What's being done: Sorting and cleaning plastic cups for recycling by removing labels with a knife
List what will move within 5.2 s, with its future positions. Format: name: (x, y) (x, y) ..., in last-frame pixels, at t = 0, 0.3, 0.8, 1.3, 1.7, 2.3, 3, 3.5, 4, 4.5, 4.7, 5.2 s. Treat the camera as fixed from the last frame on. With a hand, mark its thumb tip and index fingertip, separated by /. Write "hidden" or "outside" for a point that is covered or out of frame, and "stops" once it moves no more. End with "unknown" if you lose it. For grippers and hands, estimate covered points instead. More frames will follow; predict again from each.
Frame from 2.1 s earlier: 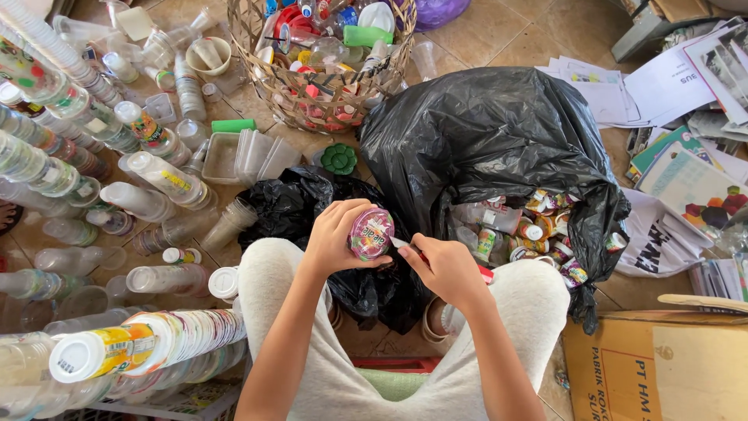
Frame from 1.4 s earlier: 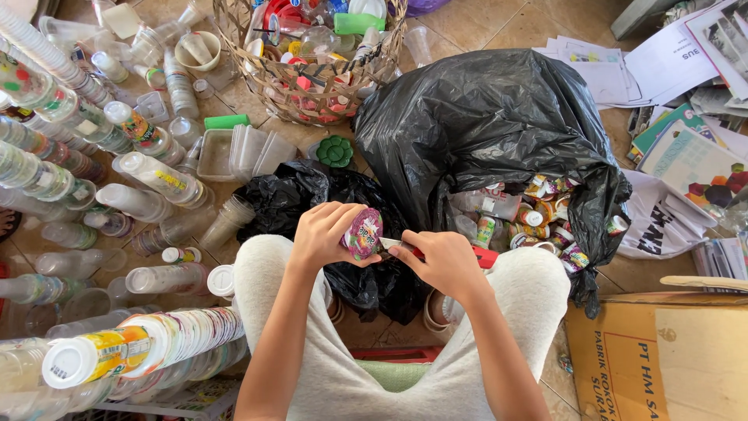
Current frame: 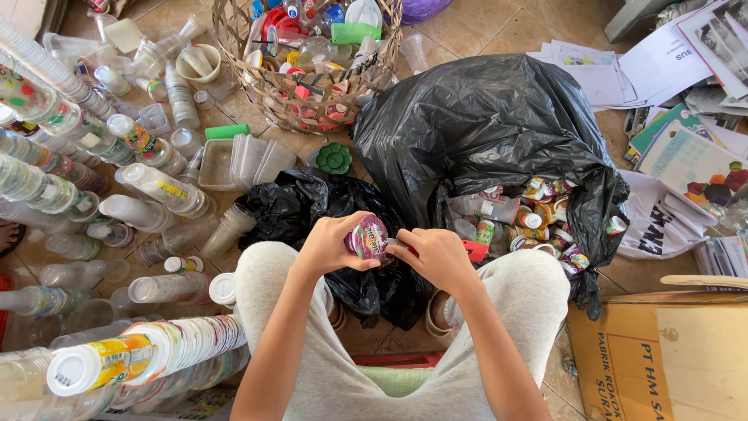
purple printed plastic cup: (366, 237) (366, 245) (370, 246) (369, 260) (361, 262) (376, 233) (375, 222) (369, 220) (363, 220) (372, 225) (372, 223) (377, 214)
red utility knife: (438, 248) (436, 249) (436, 244) (439, 239) (438, 243) (438, 244) (437, 241) (425, 248) (421, 249) (427, 245) (428, 243) (436, 241)
purple printed film lid: (372, 237) (372, 245) (376, 246) (384, 254) (379, 251) (379, 232) (382, 219) (372, 217) (366, 219) (376, 224) (376, 222) (383, 212)
left hand: (378, 267)/(373, 219) (377, 271)/(377, 232) (381, 261)/(378, 243) (381, 262)/(379, 261) (372, 242)/(382, 250) (367, 225)/(387, 212) (385, 242)/(373, 188) (381, 225)/(363, 199) (370, 231)/(359, 197) (386, 236)/(372, 201) (385, 237)/(372, 200) (388, 235)/(387, 218)
right hand: (391, 248)/(407, 245) (389, 252)/(405, 247) (404, 232)/(423, 253) (408, 229)/(422, 251) (406, 233)/(421, 255) (407, 223)/(421, 252) (410, 217)/(421, 249) (399, 223)/(408, 256) (399, 225)/(412, 258) (399, 222)/(412, 254) (400, 221)/(411, 253) (407, 214)/(418, 247)

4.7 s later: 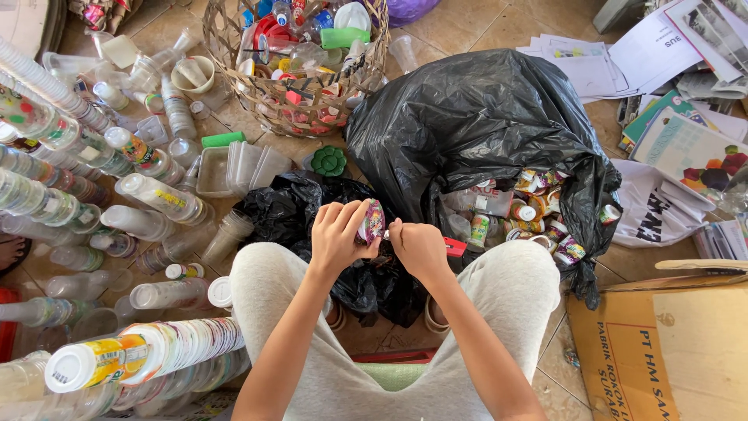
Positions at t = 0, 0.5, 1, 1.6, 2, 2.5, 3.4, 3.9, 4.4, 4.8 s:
purple printed plastic cup: (369, 222) (373, 213) (367, 206) (365, 207) (369, 212) (366, 218) (348, 204) (369, 227) (382, 227) (385, 223)
red utility knife: (427, 241) (435, 239) (434, 238) (430, 233) (433, 232) (433, 232) (432, 223) (414, 227) (421, 234) (419, 233)
purple printed film lid: (373, 221) (379, 211) (381, 207) (376, 205) (379, 211) (375, 217) (351, 197) (379, 223) (386, 222) (394, 218)
left hand: (382, 235)/(369, 199) (385, 233)/(383, 216) (368, 218)/(372, 219) (370, 223)/(368, 202) (373, 230)/(372, 207) (362, 222)/(366, 233) (346, 208)/(345, 210) (376, 237)/(372, 229) (385, 233)/(365, 228) (382, 225)/(369, 232)
right hand: (398, 219)/(411, 251) (405, 213)/(417, 245) (406, 212)/(415, 246) (403, 207)/(412, 240) (404, 207)/(416, 240) (405, 212)/(419, 241) (423, 200)/(415, 231) (382, 238)/(382, 212) (393, 224)/(384, 219) (394, 225)/(386, 218)

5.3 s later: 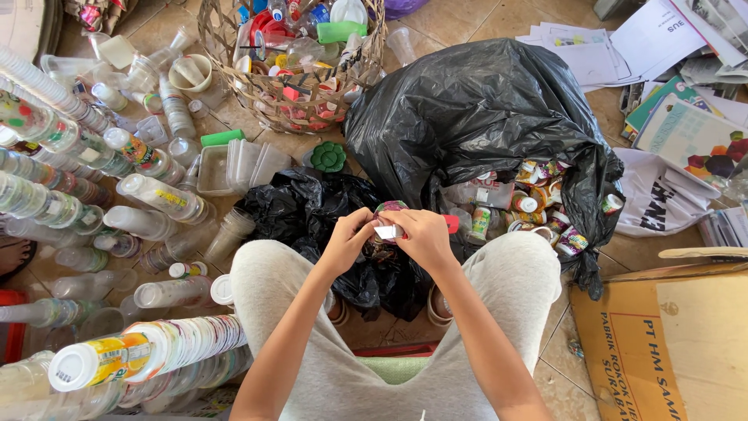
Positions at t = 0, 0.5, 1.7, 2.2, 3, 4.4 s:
purple printed plastic cup: (387, 221) (392, 222) (392, 232) (398, 233) (383, 240) (335, 203)
red utility knife: (415, 228) (414, 219) (417, 211) (428, 199) (406, 213) (389, 246)
purple printed film lid: (392, 215) (394, 215) (394, 214) (411, 200) (382, 214) (369, 232)
left hand: (379, 223)/(374, 237) (382, 224)/(382, 239) (383, 226)/(377, 225) (388, 231)/(385, 236) (372, 227)/(367, 226) (315, 203)/(312, 199)
right hand: (388, 220)/(383, 216) (391, 212)/(392, 206) (394, 204)/(395, 205) (419, 189)/(421, 192) (383, 198)/(382, 200) (367, 223)/(369, 224)

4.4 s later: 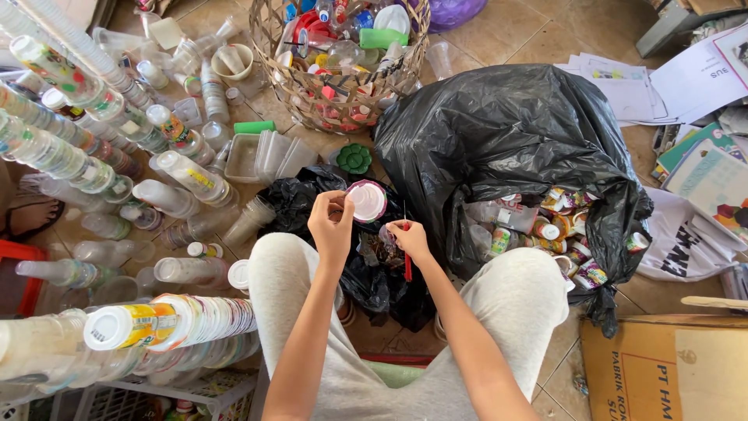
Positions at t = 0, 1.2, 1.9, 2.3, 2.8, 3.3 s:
purple printed plastic cup: (366, 202) (393, 224) (381, 219) (389, 233) (383, 240) (358, 216)
red utility knife: (408, 251) (422, 221) (440, 234) (455, 233) (452, 231) (448, 223)
left hand: (347, 200)/(345, 196) (385, 210)/(384, 207) (383, 219)/(372, 201) (387, 248)/(390, 215) (381, 269)/(386, 236) (364, 238)/(354, 211)
right hand: (389, 226)/(390, 227) (398, 208)/(398, 207) (424, 213)/(423, 232) (430, 214)/(443, 244) (427, 217)/(441, 244) (437, 200)/(428, 212)

